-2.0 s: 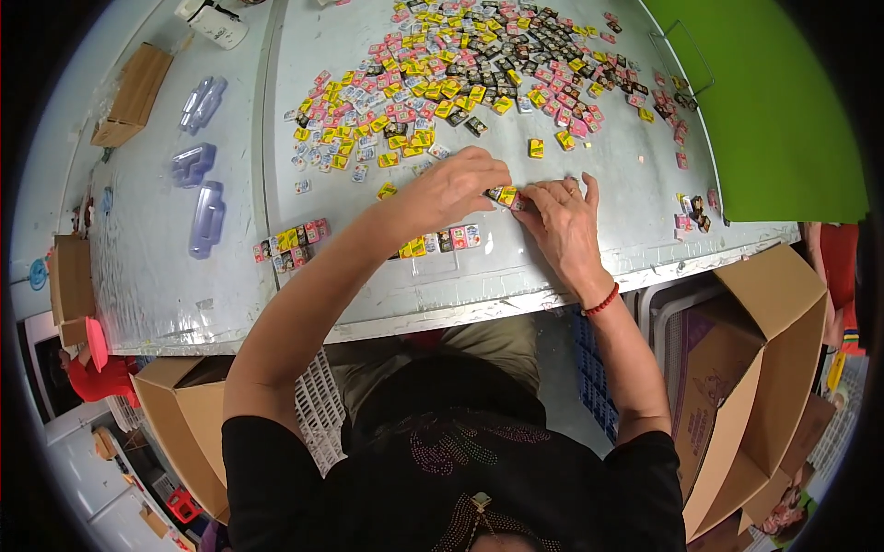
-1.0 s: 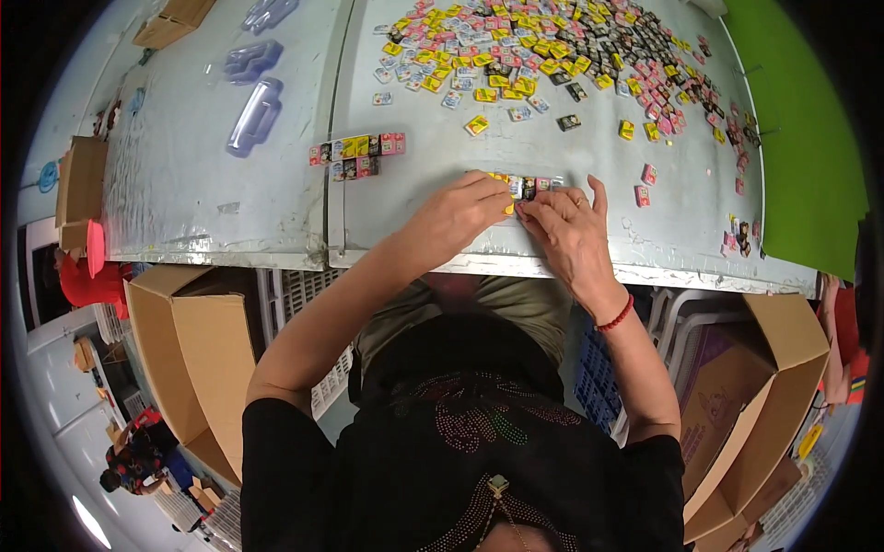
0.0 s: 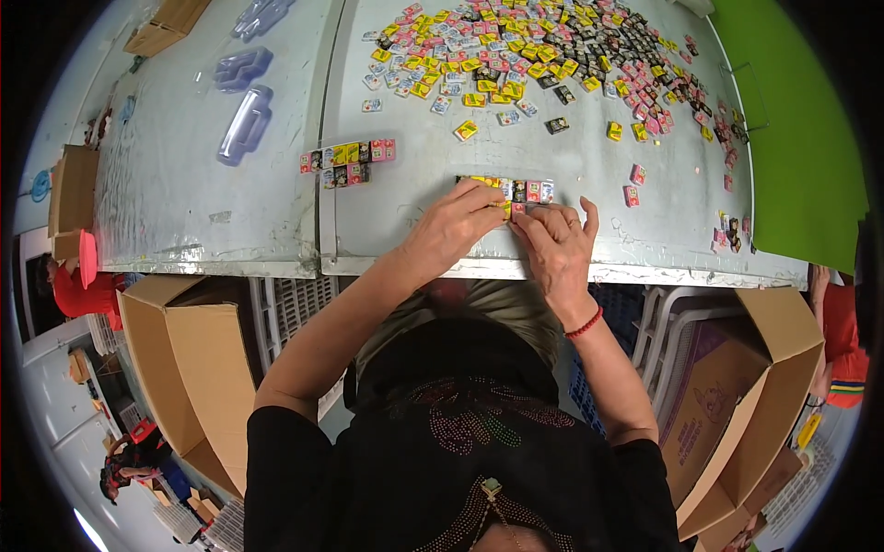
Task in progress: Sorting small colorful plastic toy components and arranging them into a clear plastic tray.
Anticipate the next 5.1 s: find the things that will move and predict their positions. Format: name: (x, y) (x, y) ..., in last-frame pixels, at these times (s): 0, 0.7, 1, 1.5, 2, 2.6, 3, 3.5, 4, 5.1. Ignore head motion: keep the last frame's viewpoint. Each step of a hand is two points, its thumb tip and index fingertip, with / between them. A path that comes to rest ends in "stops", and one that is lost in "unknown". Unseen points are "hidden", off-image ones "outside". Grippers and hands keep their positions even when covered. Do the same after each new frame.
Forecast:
clear plastic tray with colorful pieces: (508, 193) (508, 193) (511, 191) (480, 184) (351, 159) stops
short row of black, yellow and pink pieces: (507, 211) (506, 209) (510, 208) (482, 200) (352, 174) (345, 176) stops
clear plastic tray: (245, 124) (245, 124) (245, 124) (245, 124) (245, 124) (257, 115) (253, 115) (256, 116) hidden (563, 211)
left hand: (494, 227)/(501, 211) (485, 241)/(491, 202) (457, 186)/(456, 166) (427, 167)/(424, 146) (310, 163)/(306, 152) (273, 133)/(264, 127) (254, 129)/(251, 129) (250, 122)/(247, 126) (457, 212)/(465, 201) (557, 145)/(567, 121)
right hand: (524, 227)/(523, 216) (555, 217)/(561, 195) (566, 199)/(569, 182) (546, 185)/(546, 163) (412, 143)/(418, 127) (456, 177)/(457, 161) (444, 186)/(440, 168) (478, 195)/(473, 177) (587, 124)/(616, 106) (615, 162)/(624, 148)

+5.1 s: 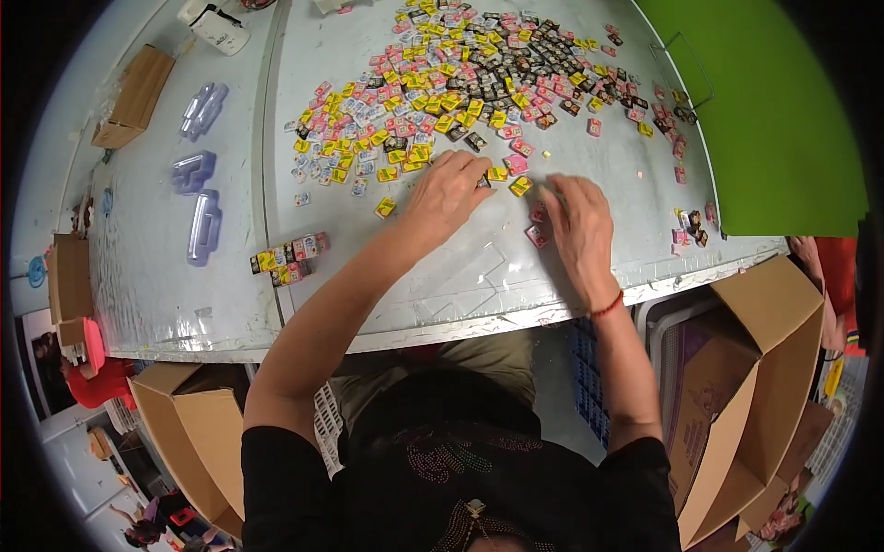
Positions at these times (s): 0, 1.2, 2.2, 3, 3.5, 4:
yellow toy piece: (497, 174) (497, 174) (488, 173) (507, 203) (514, 203) (523, 213)
yellow toy piece: (519, 185) (519, 185) (519, 185) (519, 185) (580, 213) (561, 225)
pink toy piece: (536, 236) (536, 236) (535, 233) (549, 227) (556, 224) (545, 219)
left hand: (483, 193)/(487, 166) (483, 191)/(482, 178) (471, 191)/(477, 165) (490, 202)/(502, 180) (501, 213)/(518, 194) (517, 226)/(528, 203)
right hand: (543, 196)/(550, 177) (642, 215)/(639, 208) (537, 241)/(543, 212) (536, 206)/(547, 186) (581, 220)/(583, 199) (559, 235)/(561, 212)

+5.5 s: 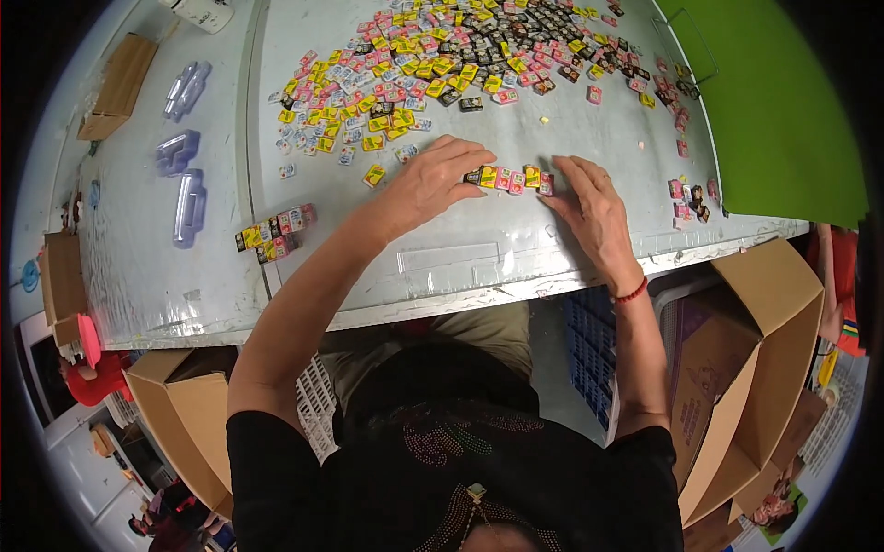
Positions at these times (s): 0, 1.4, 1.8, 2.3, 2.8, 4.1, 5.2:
black toy piece: (472, 177) hidden (476, 183) hidden hidden hidden (409, 259)
yellow toy piece: (488, 177) (487, 174) (491, 178) (500, 175) (479, 193) (428, 254) (423, 257)
yellow toy piece: (532, 177) (530, 184) (533, 185) (539, 188) (520, 198) (462, 253) (465, 253)
pink toy piece: (503, 179) (502, 173) (506, 180) (513, 177) (492, 194) (438, 253) (438, 255)
pink toy piece: (517, 184) (513, 180) (519, 189) (526, 180) (506, 196) (450, 252) (451, 253)
pink toy piece: (546, 184) (540, 187) hidden hidden hidden hidden (480, 252)
left hand: (478, 192)/(489, 160) (488, 190)/(507, 158) (486, 199)/(504, 167) (498, 188)/(513, 161) (480, 208)/(489, 183) (429, 271)/(429, 259) (407, 270)/(406, 249)
right hand: (550, 194)/(558, 159) (540, 201)/(541, 170) (530, 201)/(536, 170) (543, 195)/(541, 169) (521, 209)/(518, 181) (472, 269)/(466, 247) (430, 166)/(416, 148)

